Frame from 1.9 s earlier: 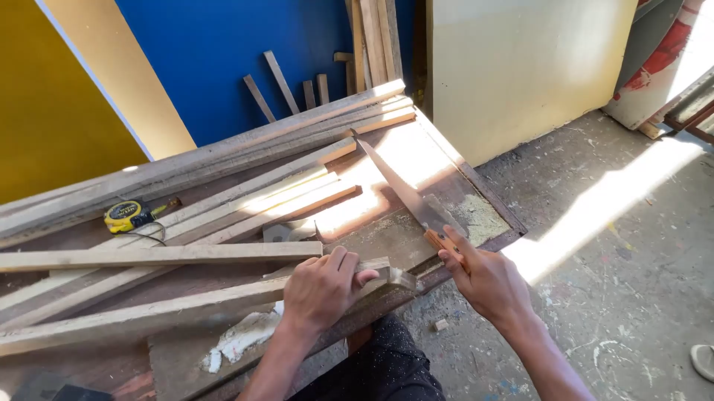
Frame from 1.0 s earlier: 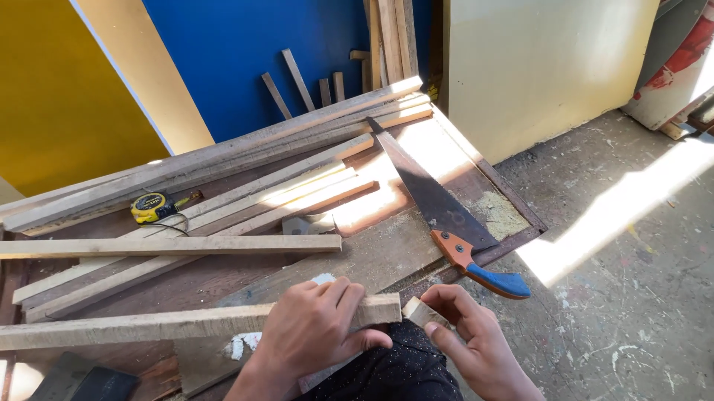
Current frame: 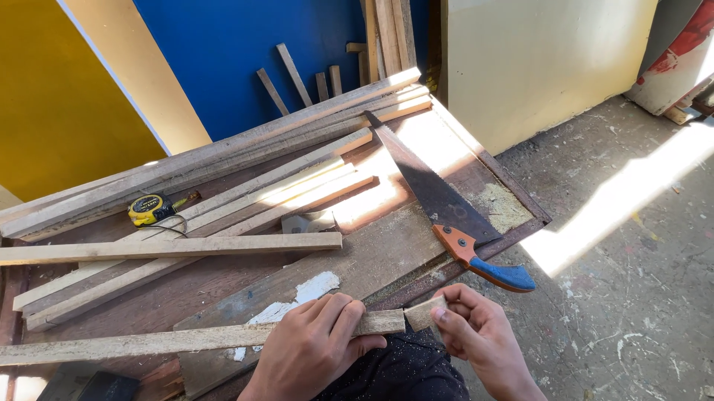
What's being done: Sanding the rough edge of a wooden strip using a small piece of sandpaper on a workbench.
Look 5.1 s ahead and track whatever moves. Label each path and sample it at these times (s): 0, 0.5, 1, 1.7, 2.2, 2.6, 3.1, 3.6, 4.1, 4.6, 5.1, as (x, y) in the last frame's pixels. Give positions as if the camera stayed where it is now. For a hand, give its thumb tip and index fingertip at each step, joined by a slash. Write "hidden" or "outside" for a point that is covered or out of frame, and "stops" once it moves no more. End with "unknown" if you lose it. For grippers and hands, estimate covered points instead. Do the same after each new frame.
long wooden strip: (192, 340) (194, 340) (192, 341) (184, 348) (148, 349) (158, 349) (123, 370) (162, 364) (182, 385) (187, 390) outside
small wooden offcut: (425, 313) (434, 318) (371, 206) stops
large creased black sandpaper sheet: (91, 384) (91, 384) (91, 384) (91, 384) (91, 384) (91, 384) outside outside (441, 373) (408, 354) (422, 355)
left hand: (388, 342)/(359, 317) (389, 344)/(355, 324) (390, 344)/(357, 320) (388, 352)/(359, 330) (382, 343)/(351, 322) (380, 341)/(355, 322) (372, 379)/(342, 350) (371, 380)/(340, 341) outside/(350, 369) (385, 398)/(357, 373) outside
right hand: (434, 309)/(433, 309) (446, 291)/(433, 328) (415, 297)/(395, 307) (414, 317)/(409, 333) (381, 307)/(378, 260) unknown

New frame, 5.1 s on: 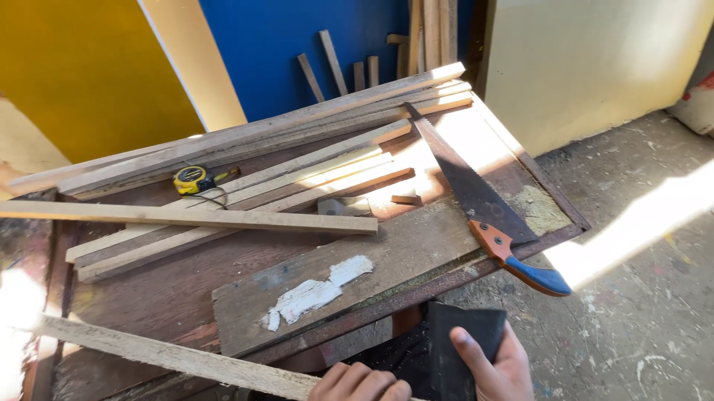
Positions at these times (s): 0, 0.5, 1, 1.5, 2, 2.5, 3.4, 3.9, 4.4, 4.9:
long wooden strip: (223, 370) (195, 362) (164, 353) (222, 367) (241, 354) (251, 359) (272, 374) (261, 367) (263, 362) (270, 323)
large creased black sandpaper sheet: (463, 345) (239, 264) (255, 258) stops
small gray-black sandpaper piece: (344, 207) (340, 207) (337, 206) (490, 309) (494, 375) (481, 387) (474, 383) (458, 391) (490, 377) (462, 296)
right hand: (455, 327)/(460, 319) (288, 216)/(305, 193) (342, 215)/(343, 200) (482, 285)/(461, 291) (531, 383)/(483, 346) (481, 395)/(476, 387) (483, 392)/(479, 392) (456, 390)/(452, 387) (498, 378)/(452, 357) (487, 341)/(468, 280)

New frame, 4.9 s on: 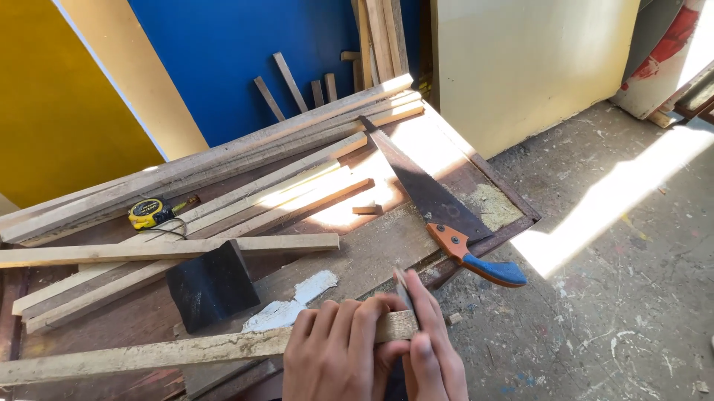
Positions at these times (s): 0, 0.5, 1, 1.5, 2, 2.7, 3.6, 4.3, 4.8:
long wooden strip: (201, 351) (203, 356) (212, 359) (213, 363) (208, 374) (206, 373) (210, 369) (209, 375) (215, 376)
small gray-black sandpaper piece: (405, 299) (409, 321) (426, 333) (425, 320) (413, 331) (432, 372) (429, 367) (432, 360) (430, 358)
left hand: (410, 346)/(386, 308) (419, 353)/(388, 319) (425, 351)/(397, 323) (429, 357)/(401, 334) (423, 362)/(396, 342) (420, 358)/(395, 339) (423, 363)/(397, 341) stops
right hand: (424, 340)/(412, 282) (448, 368)/(417, 307) (448, 363)/(431, 315) (445, 370)/(431, 321) (440, 383)/(424, 339) (439, 398)/(432, 352) (436, 393)/(432, 351) (438, 393)/(431, 352) outside/(434, 356)

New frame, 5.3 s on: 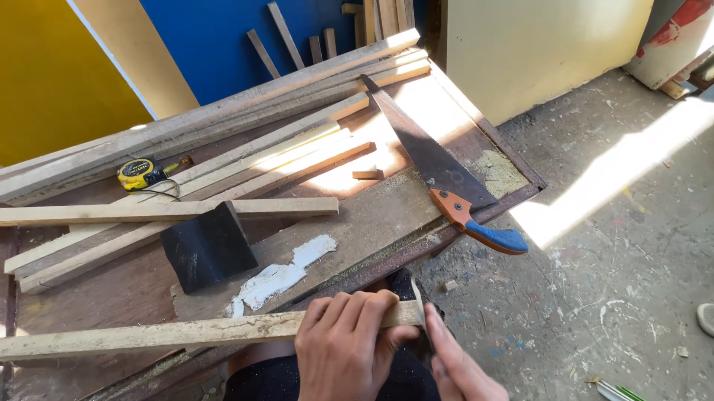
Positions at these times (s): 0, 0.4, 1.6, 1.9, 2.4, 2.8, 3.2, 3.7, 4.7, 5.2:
long wooden strip: (206, 333) (216, 337) (214, 334) (210, 332) (215, 319) (231, 315) (228, 315) (213, 323) (204, 330) (202, 338)
small gray-black sandpaper piece: (422, 314) (424, 298) (445, 326) (438, 313) (433, 300) (434, 312) (433, 305) (424, 307) (423, 305) (432, 307)
left hand: (420, 328)/(394, 304) (439, 343)/(408, 312) (439, 333)/(411, 311) (437, 325)/(408, 306) (434, 305)/(406, 288) (431, 299)/(406, 284) (431, 300)/(405, 282) (409, 310)/(386, 288) (422, 316)/(397, 295) (430, 333)/(404, 308)
right hand: (442, 363)/(425, 312) (444, 337)/(439, 296) (451, 378)/(445, 324) (450, 348)/(439, 312) (447, 322)/(438, 292) (446, 331)/(439, 299) (443, 324)/(441, 288) (450, 311)/(440, 296) (434, 335)/(431, 298) (450, 339)/(446, 318)

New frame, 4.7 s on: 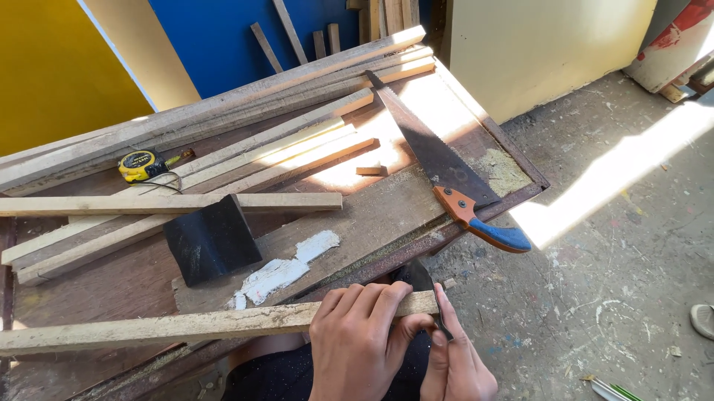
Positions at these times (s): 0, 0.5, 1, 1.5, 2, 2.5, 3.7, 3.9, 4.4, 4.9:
long wooden strip: (212, 325) (211, 333) (220, 331) (222, 325) (227, 329) (226, 330) (221, 330) (220, 327) (221, 328) (211, 326)
small gray-black sandpaper piece: (432, 301) (442, 304) (461, 326) (473, 316) (474, 329) (467, 315) (458, 329) (452, 323) (449, 332) (444, 336)
left hand: (432, 312)/(406, 291) (442, 329)/(414, 304) (449, 320)/(424, 299) (455, 309)/(425, 286) (446, 296)/(422, 272) (447, 301)/(420, 278) (436, 301)/(409, 283) (434, 300)/(406, 281) stops
right hand: (443, 331)/(439, 294) (460, 336)/(455, 315) (469, 325)/(445, 285) (467, 313)/(460, 287) (476, 320)/(466, 287) (462, 314)/(453, 280) (456, 330)/(444, 298) (451, 323)/(444, 286) (450, 329)/(440, 288) (448, 340)/(439, 299)

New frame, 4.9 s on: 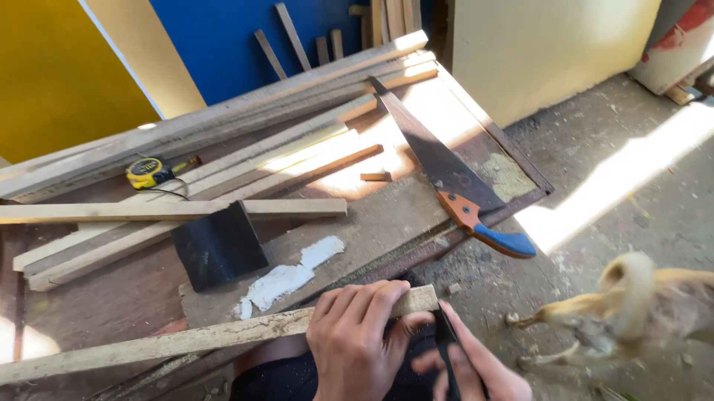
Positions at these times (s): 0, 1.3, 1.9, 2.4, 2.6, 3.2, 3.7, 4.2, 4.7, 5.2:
long wooden strip: (214, 336) (218, 336) (218, 342) (213, 345) (217, 353) (217, 358) (211, 353) (215, 356) (229, 346) (242, 338)
small gray-black sandpaper piece: (447, 344) (464, 333) (471, 342) (476, 351) (475, 353) (479, 350) (475, 336) (470, 332) (479, 349) (474, 335)
left hand: (434, 309)/(406, 289) (434, 305)/(406, 285) (444, 316)/(416, 292) (447, 319)/(420, 294) (447, 322)/(420, 298) (451, 336)/(422, 308) (451, 332)/(423, 306) (449, 331)/(421, 303) (450, 320)/(422, 297) (450, 318)/(422, 294)
right hand: (452, 348)/(442, 307) (444, 317)/(444, 297) (456, 322)/(452, 306) (464, 331)/(457, 317) (462, 326)/(455, 313) (466, 325)/(455, 311) (465, 322)/(450, 309) (462, 322)/(450, 309) (464, 331)/(455, 317) (466, 326)/(455, 312)

